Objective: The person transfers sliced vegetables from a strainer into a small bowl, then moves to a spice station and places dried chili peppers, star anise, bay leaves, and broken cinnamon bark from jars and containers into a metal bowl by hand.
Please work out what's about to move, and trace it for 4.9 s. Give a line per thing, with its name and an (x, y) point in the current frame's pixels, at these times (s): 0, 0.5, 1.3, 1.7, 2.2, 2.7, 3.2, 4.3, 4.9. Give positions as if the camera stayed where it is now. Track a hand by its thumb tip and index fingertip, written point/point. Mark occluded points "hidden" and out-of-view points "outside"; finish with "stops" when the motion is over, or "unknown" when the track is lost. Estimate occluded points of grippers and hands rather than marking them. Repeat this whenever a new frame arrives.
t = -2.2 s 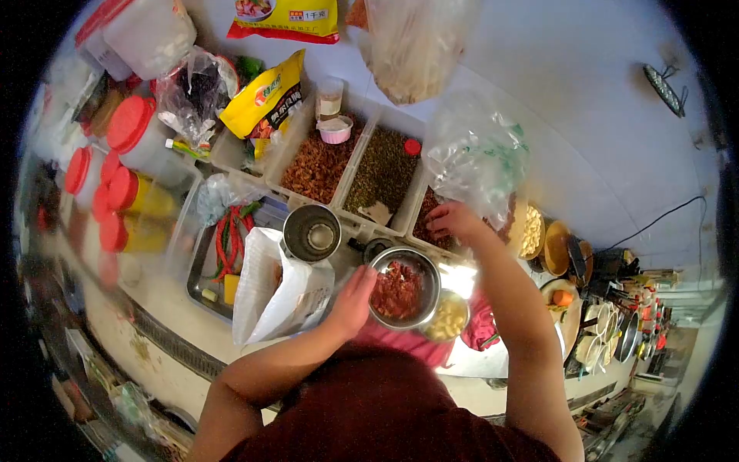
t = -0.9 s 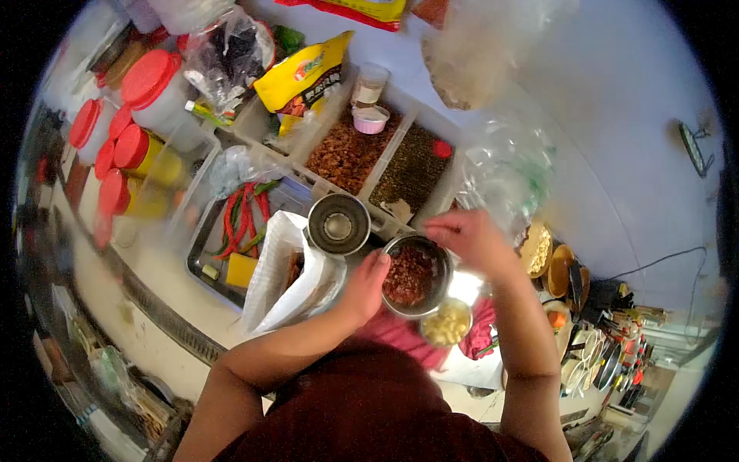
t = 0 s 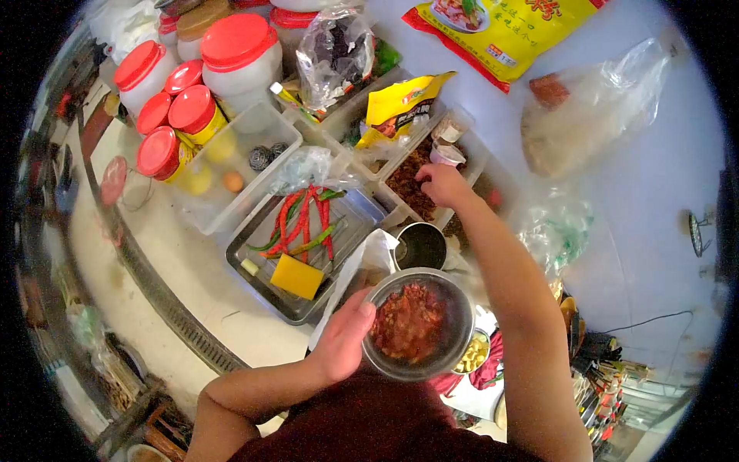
small steel bowl of spices: (416, 323) (358, 347) (221, 234) (209, 213) (201, 185) (220, 164) (225, 170) (234, 163) (234, 163)
yellow and black seasoning packet: (403, 109) (403, 109) (403, 109) (403, 109) (396, 87) (358, 16) (344, 30) stops
crumpled clear plastic bag: hidden hidden hidden hidden hidden hidden (388, 120) (367, 167) (370, 144)
left hand: (366, 303)/(385, 289) (295, 335)/(317, 310) (184, 210)/(212, 206) (178, 184)/(202, 186) (167, 162)/(188, 163) (183, 138)/(206, 141) (188, 147)/(209, 148) (198, 140)/(217, 141) (198, 139)/(217, 142)
right hand: (429, 187)/(422, 181) (409, 187)/(418, 183) (228, 227)/(223, 206) (344, 127)/(372, 116) (402, 97)/(408, 105) (342, 40)/(348, 26) (396, 80)/(395, 68) (365, 163)/(368, 167) (387, 135)/(389, 136)

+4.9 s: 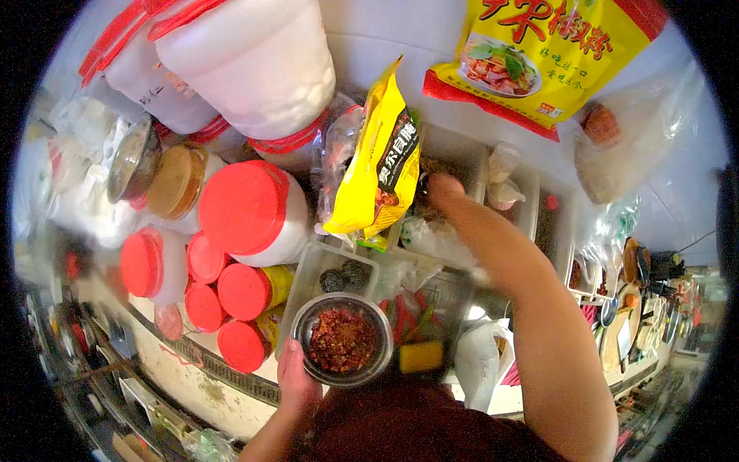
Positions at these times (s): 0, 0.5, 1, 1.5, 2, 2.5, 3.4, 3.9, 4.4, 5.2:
small steel bowl of spices: (342, 340) (334, 345) (335, 347) (360, 339) (343, 357) (221, 382) (126, 327) (121, 290) (115, 275) (115, 269)
bay leaves: hidden hidden hidden (455, 202) (349, 366) (225, 391) (129, 334) (123, 299) (117, 283) (116, 276)
red jar lid: hidden hidden hidden hidden hidden hidden outside (172, 198) (206, 200) (206, 200)
translucent jar of white slices: (252, 67) (252, 67) (252, 67) (252, 67) (252, 67) (252, 67) (252, 67) (252, 67) (249, 42) (113, 99)
left hand: (292, 340)/(307, 326) (284, 348)/(300, 333) (286, 350)/(300, 333) (309, 337)/(324, 323) (291, 353)/(313, 335) (189, 368)/(206, 358) (109, 329)/(115, 321) (99, 290)/(110, 280) (95, 275)/(107, 267) (95, 270)/(108, 262)
right hand: (433, 193)/(433, 190) (430, 199)/(435, 192) (444, 190)/(441, 185) (471, 212)/(474, 213) (360, 385)/(359, 370) (217, 409)/(221, 396) outside (156, 252)/(143, 180) outside (91, 103)/(91, 112)

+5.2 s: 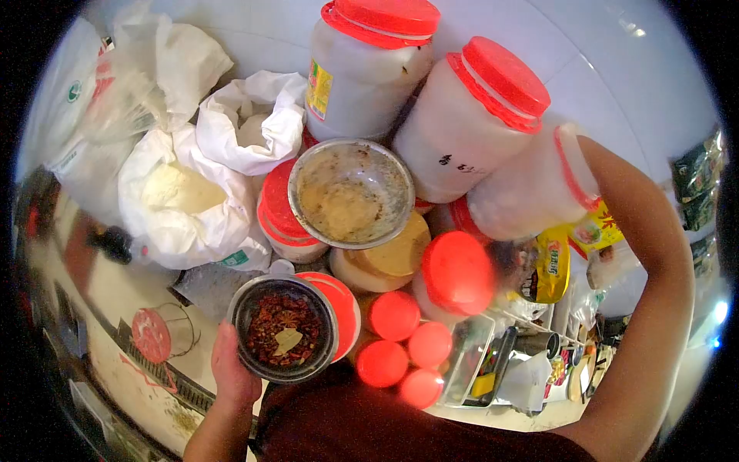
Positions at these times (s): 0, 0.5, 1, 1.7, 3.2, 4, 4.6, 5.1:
small steel bowl of spices: (282, 328) (281, 332) (281, 336) (295, 346) (253, 364) (201, 378) (188, 376) (184, 376)
bay leaves: (288, 340) (288, 344) (287, 347) (300, 358) (257, 382) (208, 393) (193, 393) (190, 392)
red jar lid: (461, 271) (461, 271) (461, 271) (461, 271) (578, 153) (580, 156) (587, 195) (587, 195)
translucent jar of white slices: (529, 187) (531, 188) (532, 192) (516, 203) stops
white dried root slice: hidden hidden hidden hidden (244, 365) (194, 379) (181, 378) (177, 377)
left hand: (222, 325)/(247, 313) (223, 329)/(245, 316) (223, 334)/(245, 319) (244, 343)/(259, 324) (206, 367)/(220, 351) (163, 384)/(176, 369) (151, 381)/(163, 368) (151, 382)/(161, 370)
right hand: (486, 144)/(496, 164) (487, 155)/(488, 175) (504, 184)/(498, 195) (614, 149)/(613, 144) (571, 159)/(586, 129) (571, 143)/(595, 131) (285, 368)/(290, 314) (348, 281)/(360, 248)

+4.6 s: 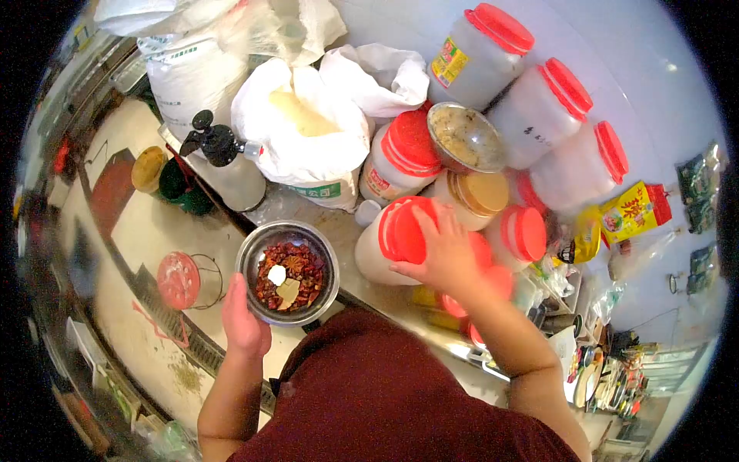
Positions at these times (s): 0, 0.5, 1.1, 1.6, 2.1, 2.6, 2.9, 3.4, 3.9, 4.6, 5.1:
small steel bowl of spices: (288, 273) (283, 273) (270, 269) (296, 245) (318, 185) (407, 112) (426, 99) (434, 95) (440, 98) (437, 99) (435, 125)
bay leaves: (288, 293) (284, 293) (272, 288) (297, 266) (312, 206) (403, 129) (425, 112) (433, 107) (438, 110) (435, 111) (429, 136)
white dried root slice: (277, 275) (273, 274) (261, 271) (286, 248) (307, 186) (397, 114) (419, 100) (426, 95) (432, 99) (430, 100) (426, 123)
steel bowl with beige powder: (466, 137) (466, 138) (496, 173) stops
left hand: (236, 276)/(256, 264) (233, 278)/(251, 266) (221, 272)/(239, 260) (245, 246)/(263, 235) (273, 160)/(288, 161) (379, 86)/(384, 84) (405, 80)/(410, 75) (419, 70)/(421, 66) (421, 73)/(425, 70) (417, 73)/(423, 71) (422, 106)/(408, 92)
right hand: (401, 266)/(423, 210) (471, 189)/(486, 163) (514, 208)/(519, 177) (485, 18)/(511, 6) (491, 28)/(487, 1) (468, 3)/(493, 8) (474, 13)/(497, 12) (479, 15)/(496, 13) (485, 22)/(491, 14) (485, 23)/(487, 5) (480, 20)/(488, 3)

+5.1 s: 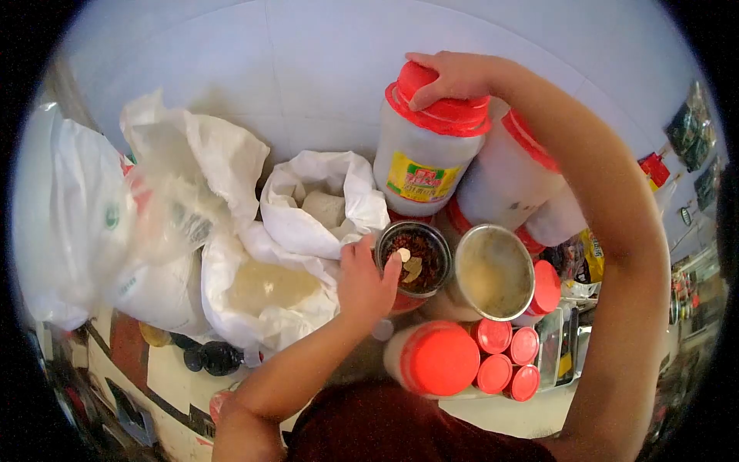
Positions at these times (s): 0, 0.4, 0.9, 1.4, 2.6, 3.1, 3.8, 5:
plastic jar with yellow label: (427, 148) (442, 158) (440, 155) (440, 155) (432, 147) (420, 136) (436, 137) (434, 151)
red screw lid: (440, 90) (436, 93) (437, 86) (446, 87) hidden hidden (551, 120) (551, 120)
long cinnamon bark stick: hidden hidden hidden hidden hidden hidden (481, 48) (460, 200)
left hand: (393, 257)/(370, 238) (463, 135)/(390, 72) (461, 138)/(377, 76) (471, 145)/(387, 82) (469, 146)/(403, 81) (464, 143)/(398, 82) (461, 128)/(392, 65) (441, 242)/(454, 264)
right hand: (418, 109)/(413, 60) (413, 102)/(416, 58) (433, 108)/(404, 60) (448, 110)/(415, 63) (435, 105)/(429, 100) (427, 113)/(423, 113) (509, 58)/(500, 48) (466, 220)/(452, 226)

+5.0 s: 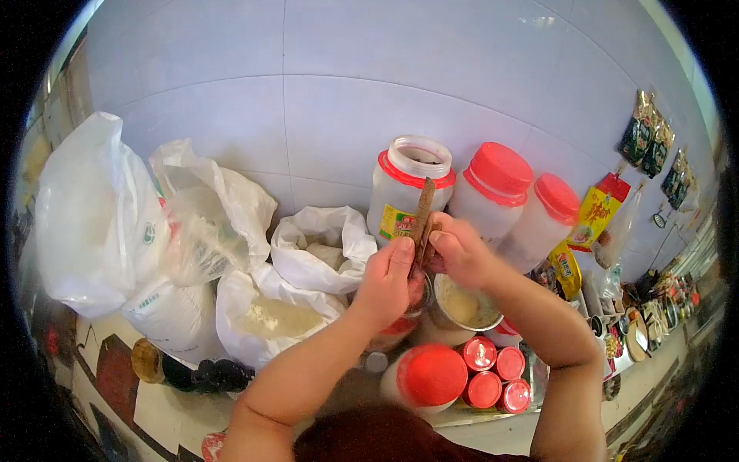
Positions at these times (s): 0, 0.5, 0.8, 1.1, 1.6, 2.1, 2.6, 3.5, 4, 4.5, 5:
small steel bowl of spices: (416, 295) (416, 295) (416, 295) (416, 295) (416, 295) (416, 295) (416, 295) (416, 295) (416, 295) (416, 295) (400, 288)
red screw lid: (502, 167) (502, 167) (502, 167) (502, 167) (502, 167) (502, 167) (502, 167) (502, 167) (502, 167) (498, 162) (415, 141)
long cinnamon bark stick: (423, 219) (398, 236) (410, 248) (413, 245) (402, 237) (389, 231) (409, 243) (450, 120) (437, 150) (437, 150) hidden
small cinnamon bark piece: hidden hidden hidden hidden (415, 262) (409, 268) (409, 269) (409, 271) (441, 148) hidden hidden
left hand: (412, 243)/(423, 260) (397, 256)/(393, 256) (408, 270)/(402, 266) (408, 268)/(400, 261) (412, 266)/(408, 272) (398, 259)/(395, 263) (399, 262)/(392, 259) (429, 136)/(423, 134) (421, 135)/(408, 125) (377, 260)/(363, 258) (382, 291)/(369, 296)
right hand: (428, 233)/(421, 239) (415, 246)/(415, 247) (417, 247)/(415, 248) (416, 257)/(415, 264) (421, 263)/(419, 272) (416, 272)/(413, 275) (412, 259)/(413, 257) (416, 274)/(415, 271) (450, 152)/(451, 148) (494, 165)/(507, 149) (405, 143)/(418, 132)

